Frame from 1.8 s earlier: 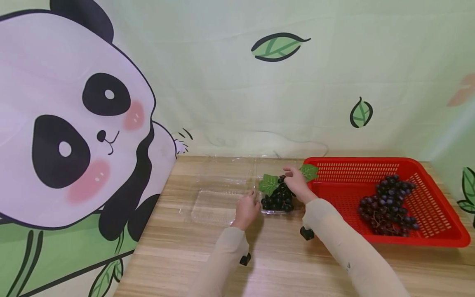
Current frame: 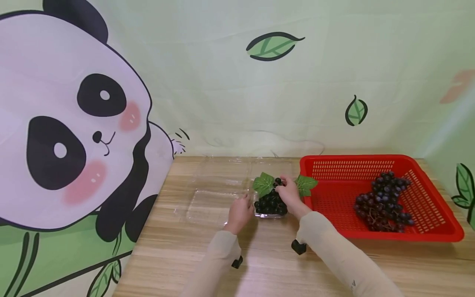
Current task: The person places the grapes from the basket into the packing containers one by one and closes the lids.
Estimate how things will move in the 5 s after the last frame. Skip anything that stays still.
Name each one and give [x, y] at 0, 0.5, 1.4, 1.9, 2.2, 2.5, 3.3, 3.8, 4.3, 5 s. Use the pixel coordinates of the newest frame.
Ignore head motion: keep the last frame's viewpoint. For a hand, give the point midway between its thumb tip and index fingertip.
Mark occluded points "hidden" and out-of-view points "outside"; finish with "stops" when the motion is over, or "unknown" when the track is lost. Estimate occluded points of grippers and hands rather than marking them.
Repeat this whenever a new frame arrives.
right hand: [273, 179] [275, 183] [276, 185] [269, 190] [274, 193] [280, 195] [283, 183] [283, 173] stops

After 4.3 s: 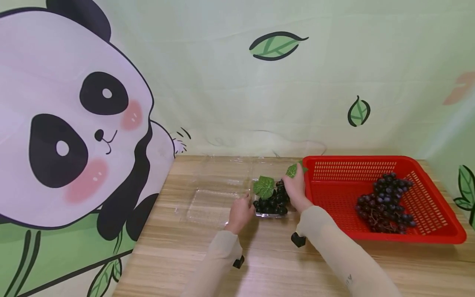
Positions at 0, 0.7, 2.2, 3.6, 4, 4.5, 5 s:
left hand: [248, 197] [247, 196] [249, 196] [251, 176] [250, 172] [246, 169] [246, 167]

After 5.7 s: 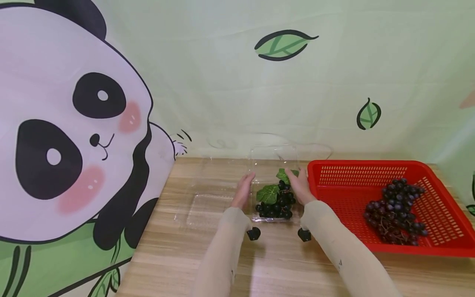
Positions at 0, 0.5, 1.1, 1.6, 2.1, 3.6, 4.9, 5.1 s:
clear plastic clamshell container: [274, 193] [272, 193] [272, 194] [273, 194] [273, 196] [272, 202] stops
left hand: [247, 171] [246, 173] [246, 170] [246, 167] [246, 166] [247, 185] [253, 197] [254, 197]
right hand: [287, 166] [287, 167] [287, 168] [287, 163] [289, 160] [290, 176] [288, 194] [289, 196]

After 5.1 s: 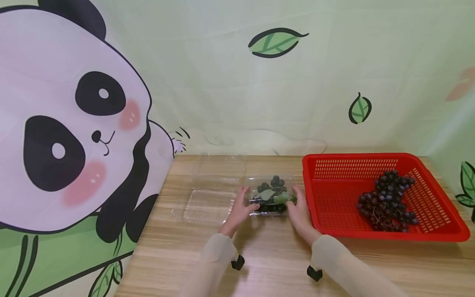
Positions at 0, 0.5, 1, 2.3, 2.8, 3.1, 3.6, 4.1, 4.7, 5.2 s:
right hand: [284, 190] [286, 192] [286, 194] [288, 195] [284, 197] [284, 197] [287, 195] [288, 197] [293, 197] [291, 196]

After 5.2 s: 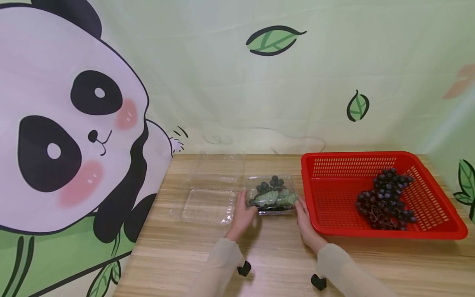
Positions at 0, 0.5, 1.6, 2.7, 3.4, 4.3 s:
clear plastic clamshell container: [271, 196] [270, 196] [270, 195] [269, 189] [267, 187] hidden
left hand: [247, 194] [247, 193] [245, 194] [243, 165] [242, 164] unknown
right hand: [290, 195] [277, 196] [290, 198] [273, 185] [275, 179] [268, 179]

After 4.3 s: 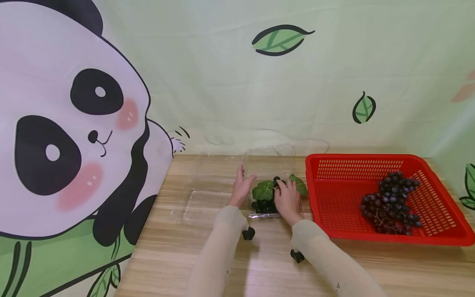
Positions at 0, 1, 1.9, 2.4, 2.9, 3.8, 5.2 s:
dark grape bunch with green leaves: [269, 197] [265, 199] [262, 207] [263, 209] [268, 202] [276, 190] [251, 189]
clear plastic clamshell container: hidden [269, 190] [269, 199] [268, 204] [270, 207] [276, 215] [271, 217]
right hand: [271, 180] [264, 180] [263, 182] [265, 181] [271, 178] [278, 165] [260, 162]

